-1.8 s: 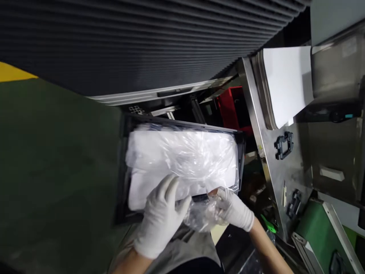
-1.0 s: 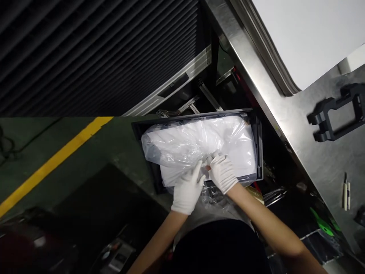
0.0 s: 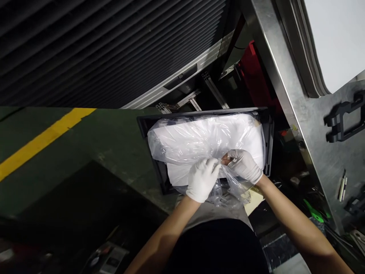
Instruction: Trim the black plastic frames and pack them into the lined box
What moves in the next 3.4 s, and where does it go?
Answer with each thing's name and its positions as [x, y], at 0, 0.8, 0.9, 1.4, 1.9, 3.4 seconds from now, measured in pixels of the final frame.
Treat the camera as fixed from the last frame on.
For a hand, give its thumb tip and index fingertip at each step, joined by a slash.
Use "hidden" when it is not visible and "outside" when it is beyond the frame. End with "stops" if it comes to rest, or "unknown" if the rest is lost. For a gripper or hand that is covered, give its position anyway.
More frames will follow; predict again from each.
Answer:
left hand: [216, 164]/[216, 163] [211, 169]/[212, 169] [219, 168]/[219, 163] [220, 163]/[219, 164] [215, 166]/[214, 173] [220, 167]/[224, 174]
right hand: [220, 161]/[220, 164] [227, 152]/[230, 156] [225, 152]/[229, 157] [225, 162]/[225, 162] [231, 155]/[234, 157] [232, 162]/[231, 165]

